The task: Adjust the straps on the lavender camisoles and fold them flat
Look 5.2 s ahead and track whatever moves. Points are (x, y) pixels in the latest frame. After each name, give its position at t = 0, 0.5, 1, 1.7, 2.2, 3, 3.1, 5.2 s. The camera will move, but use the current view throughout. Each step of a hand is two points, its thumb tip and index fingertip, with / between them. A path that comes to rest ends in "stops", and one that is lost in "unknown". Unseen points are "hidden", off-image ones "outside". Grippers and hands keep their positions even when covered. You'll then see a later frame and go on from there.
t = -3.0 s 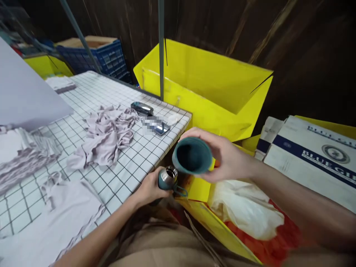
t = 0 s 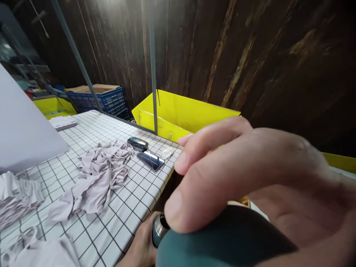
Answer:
teal thermos bottle: hidden hidden (157, 233) (163, 227) (165, 225) (168, 221) (169, 222) (154, 136)
teal thermos cup lid: hidden hidden (178, 215) (168, 219) (166, 219) (166, 221) (168, 224) hidden

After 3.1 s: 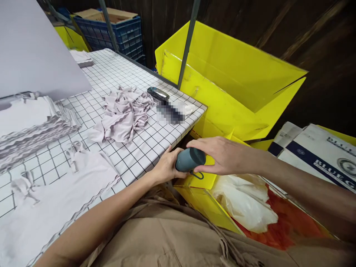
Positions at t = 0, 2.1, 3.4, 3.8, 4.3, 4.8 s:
teal thermos bottle: (180, 164) (175, 81) stops
teal thermos cup lid: (191, 159) hidden (184, 59) stops
lavender camisole: hidden hidden (33, 70) (22, 95) (14, 112) outside

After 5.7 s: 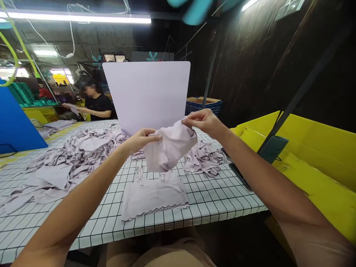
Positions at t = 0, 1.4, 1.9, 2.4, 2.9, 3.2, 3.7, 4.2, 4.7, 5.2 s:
lavender camisole: (170, 145) (160, 137) (162, 132) (162, 127) (156, 128) (163, 128) (180, 122) (158, 149) (162, 132) (154, 120)
left hand: (164, 139)/(164, 140) (124, 122)/(123, 127) (134, 134)/(136, 137) (143, 129)/(143, 129) (161, 140)/(162, 146) (161, 143)/(159, 143) (140, 158)/(139, 155) (157, 130)/(158, 134) (133, 139)/(133, 142) (113, 109)/(116, 117)

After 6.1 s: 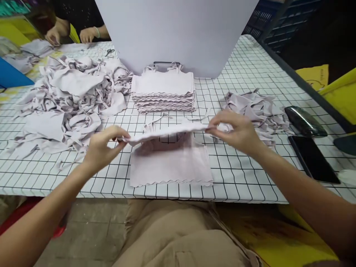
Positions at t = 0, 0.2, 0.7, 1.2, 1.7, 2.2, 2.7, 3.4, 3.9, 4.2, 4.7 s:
lavender camisole: (169, 132) (171, 158) (170, 165) (172, 165) (168, 163) (166, 164) (166, 166) (162, 166) (161, 165) (165, 165) (163, 167)
left hand: (129, 139)/(130, 139) (130, 169)/(138, 172) (124, 174)/(135, 177) (146, 130)/(146, 131) (151, 116)/(152, 120) (150, 119)/(153, 122) (148, 124)/(150, 130) (133, 121)/(144, 126) (145, 139)/(145, 140) (150, 156)/(146, 152) (151, 155)/(149, 157)
right hand: (206, 130)/(207, 130) (213, 159)/(209, 162) (203, 188)/(200, 177) (161, 119)/(156, 121) (150, 112)/(149, 116) (145, 114)/(146, 120) (139, 112)/(143, 116) (143, 116)/(140, 117) (144, 136)/(142, 135) (152, 140)/(151, 142) (148, 150)/(147, 154)

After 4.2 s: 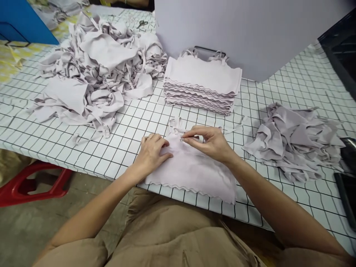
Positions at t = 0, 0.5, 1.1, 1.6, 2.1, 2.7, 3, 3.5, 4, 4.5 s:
lavender camisole: (191, 170) (187, 170) (186, 171) (186, 171) (188, 169) (193, 168) (191, 167) (196, 169) (197, 169) (207, 175)
left hand: (171, 153)/(168, 148) (173, 152)/(170, 153) (172, 153)/(170, 154) (172, 153)/(171, 154) (174, 152)/(170, 156) (171, 151)/(168, 149) (171, 140)/(169, 134) (224, 132)/(222, 132) (234, 134)/(234, 134) (238, 145)/(237, 147)
right hand: (184, 138)/(182, 140) (174, 147)/(172, 151) (173, 148)/(172, 152) (173, 148)/(172, 152) (176, 148)/(180, 153) (172, 118)/(170, 118) (234, 104)/(229, 105) (241, 127)/(236, 132) (237, 132)/(231, 135) (263, 129)/(256, 119)

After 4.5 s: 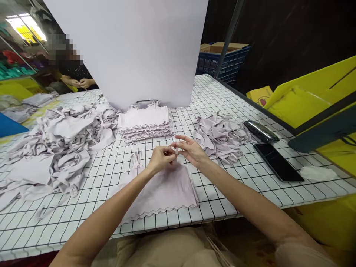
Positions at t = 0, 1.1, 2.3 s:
left hand: (176, 156)/(176, 158) (167, 163)/(163, 161) (163, 177)/(162, 179)
right hand: (176, 142)/(176, 136) (165, 162)/(162, 161) (160, 173)/(161, 176)

